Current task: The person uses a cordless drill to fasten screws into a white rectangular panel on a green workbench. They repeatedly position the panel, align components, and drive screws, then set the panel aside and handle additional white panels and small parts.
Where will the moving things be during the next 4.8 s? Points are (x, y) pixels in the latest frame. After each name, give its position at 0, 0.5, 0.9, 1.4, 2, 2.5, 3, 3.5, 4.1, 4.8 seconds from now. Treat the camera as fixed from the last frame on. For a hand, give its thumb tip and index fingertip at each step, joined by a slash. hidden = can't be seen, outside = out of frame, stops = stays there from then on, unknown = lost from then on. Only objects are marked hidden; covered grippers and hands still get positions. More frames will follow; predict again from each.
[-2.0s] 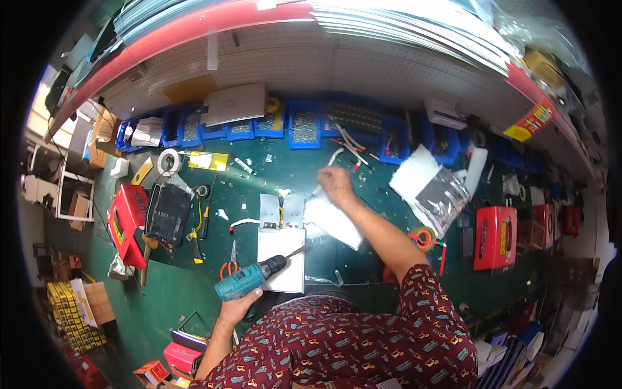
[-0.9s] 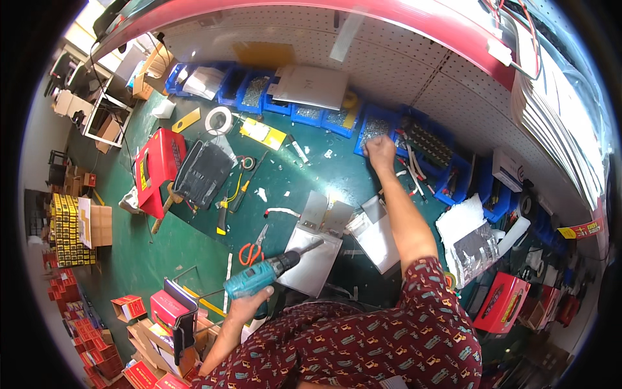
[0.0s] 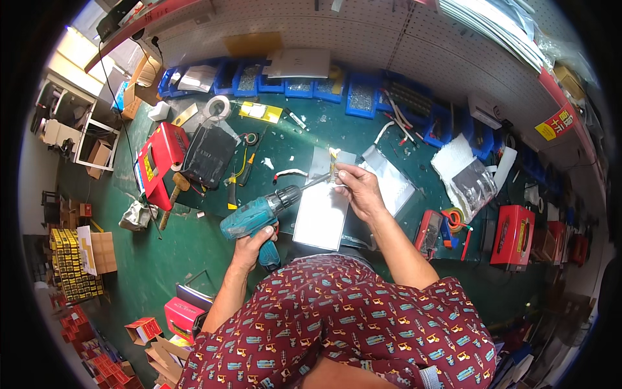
small metal screw: (333, 173) (336, 182) (336, 187) (333, 183) (313, 188) hidden hidden hidden (332, 162) (334, 175)
left hand: (271, 229)/(271, 220) (270, 236)/(270, 227) (274, 242)/(273, 231) (274, 240)/(273, 230) (281, 224)/(275, 208) (285, 221)/(281, 209) (284, 223)/(281, 211) (279, 216)/(277, 206) (272, 223)/(268, 211) (274, 232)/(271, 219)
right hand: (340, 173)/(336, 167) (338, 182)/(338, 179) (337, 187)/(336, 185) (335, 184)/(336, 182) (317, 190)/(316, 187) (290, 223)/(289, 211) (290, 224)/(287, 219) (297, 214)/(294, 207) (338, 164)/(338, 162) (338, 172)/(336, 171)

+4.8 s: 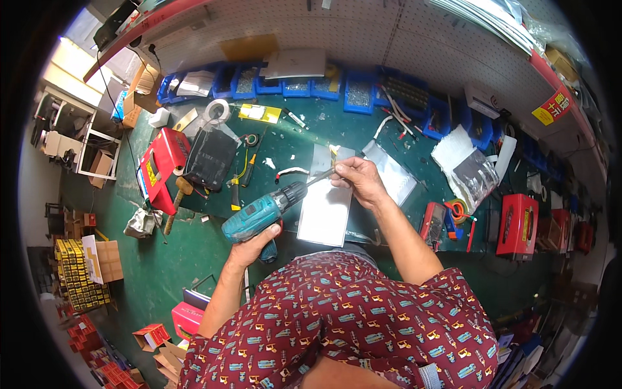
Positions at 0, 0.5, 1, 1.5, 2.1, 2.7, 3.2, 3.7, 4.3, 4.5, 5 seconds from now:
teal cordless drill: (256, 217) (259, 226) (263, 228) (264, 228) (248, 230) (274, 220) (308, 195) (326, 191) (324, 191) (320, 195) (316, 203)
small metal screw: (334, 170) (339, 180) (343, 182) (343, 177) hidden hidden hidden hidden hidden hidden hidden
left hand: (277, 228)/(274, 217) (280, 239)/(275, 226) (284, 241)/(280, 227) (287, 238)/(284, 228) (269, 240)/(265, 232) (287, 236)/(282, 224) (311, 210)/(303, 197) (313, 193)/(312, 185) (314, 196)/(309, 189) (310, 204)/(307, 194) (309, 216)/(306, 202)
right hand: (339, 166)/(336, 166) (342, 177)/(336, 174) (346, 176)/(342, 179) (347, 172)/(343, 177) (356, 156)/(356, 156) (352, 173)/(358, 166) (337, 191)/(345, 178) (337, 189)/(344, 180) (335, 189)/(343, 180) (337, 189)/(345, 179) (339, 188)/(336, 177)

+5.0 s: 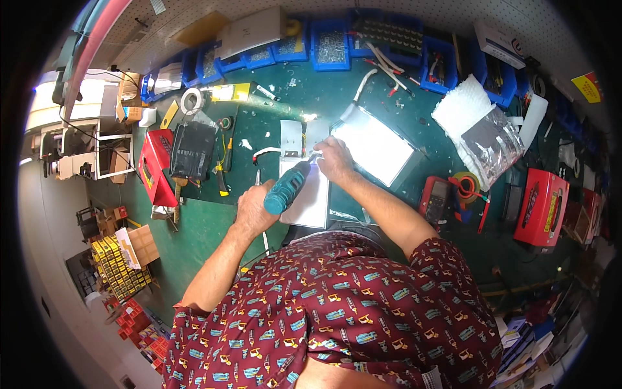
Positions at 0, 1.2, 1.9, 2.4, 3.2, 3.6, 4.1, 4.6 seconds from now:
teal cordless drill: (285, 190) (260, 195) (228, 218) (227, 234) (214, 200) (228, 191) (229, 193) (225, 197)
left hand: (278, 205)/(274, 190) (281, 208)/(279, 196) (235, 226)/(247, 225) (233, 242)/(244, 240) (229, 205)/(233, 197) (247, 198)/(242, 187) (251, 202)/(246, 189) (248, 207)/(245, 193)
right hand: (322, 161)/(317, 149) (326, 144)/(317, 147) (270, 137)/(269, 137) (297, 89)/(299, 87) (257, 141)/(259, 143) (245, 192)/(247, 194) (251, 199)/(256, 199) (249, 207)/(250, 204)

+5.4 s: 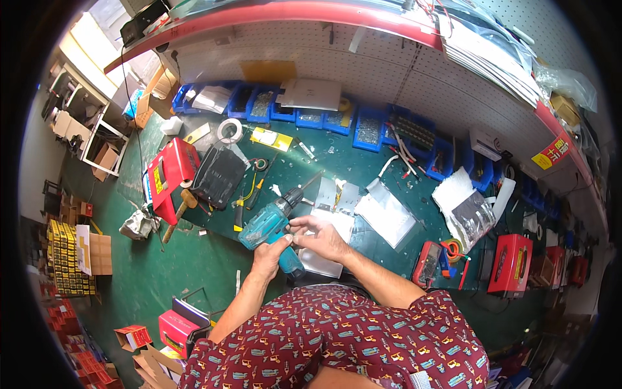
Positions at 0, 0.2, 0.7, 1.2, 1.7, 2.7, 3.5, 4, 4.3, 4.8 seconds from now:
teal cordless drill: (265, 224) (267, 221) (264, 174) (265, 227) (263, 233) (261, 242) (299, 236) (322, 228) (335, 231) (338, 227)
small metal screw: (312, 216) (318, 211) (332, 198) (340, 183) (341, 196) (337, 200) hidden hidden hidden hidden
left hand: (289, 237)/(288, 227) (290, 235)/(287, 226) (282, 188)/(277, 184) (286, 239)/(283, 232) (284, 247)/(279, 235) (282, 252)/(280, 245) (306, 251)/(298, 238) (325, 241)/(315, 231) (325, 239)/(320, 226) (329, 238)/(324, 227)
right hand: (295, 237)/(292, 229) (298, 233)/(294, 230) (335, 201)/(334, 198) (347, 184)/(345, 181) (345, 195)/(344, 194) (342, 198)/(342, 198) (347, 216)/(350, 205) (341, 224)/(343, 212) stops

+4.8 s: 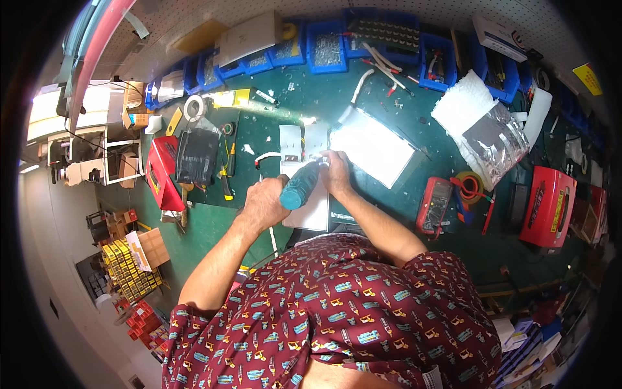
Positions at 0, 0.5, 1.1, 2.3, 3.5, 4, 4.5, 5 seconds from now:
teal cordless drill: (301, 184) (296, 192) (297, 193) (271, 210) (295, 208) (308, 210) stops
left hand: (290, 200)/(285, 187) (292, 210)/(284, 196) (293, 211)/(285, 200) (283, 221)/(274, 211) (298, 220)/(290, 210) (303, 221)/(295, 212) stops

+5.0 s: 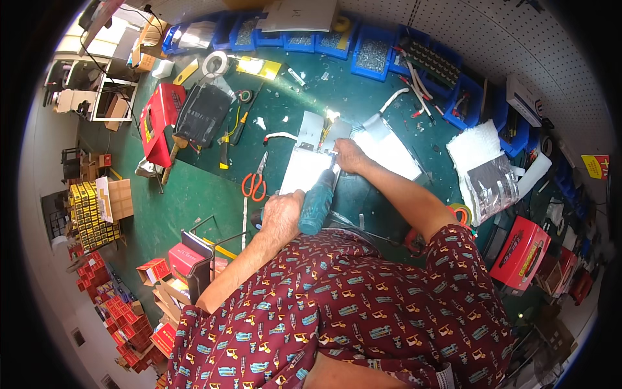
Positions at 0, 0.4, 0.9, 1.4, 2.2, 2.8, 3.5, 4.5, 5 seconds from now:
teal cordless drill: (317, 204) (316, 204) (259, 171) (264, 152) stops
left hand: (306, 214)/(297, 202) (308, 212)/(298, 203) (258, 182)/(252, 169) (252, 163)/(253, 143) (295, 181)/(295, 166) (297, 173)/(301, 161) (326, 152)/(327, 148) (324, 164)/(327, 154) (330, 163)/(333, 152)
right hand: (339, 154)/(338, 151) (339, 154)/(338, 149) (341, 172)/(350, 164) (341, 189)/(346, 185) (344, 158)/(350, 156) (345, 162)/(350, 156) (343, 159)/(346, 155) (343, 155)/(345, 152) (339, 162)/(343, 154)

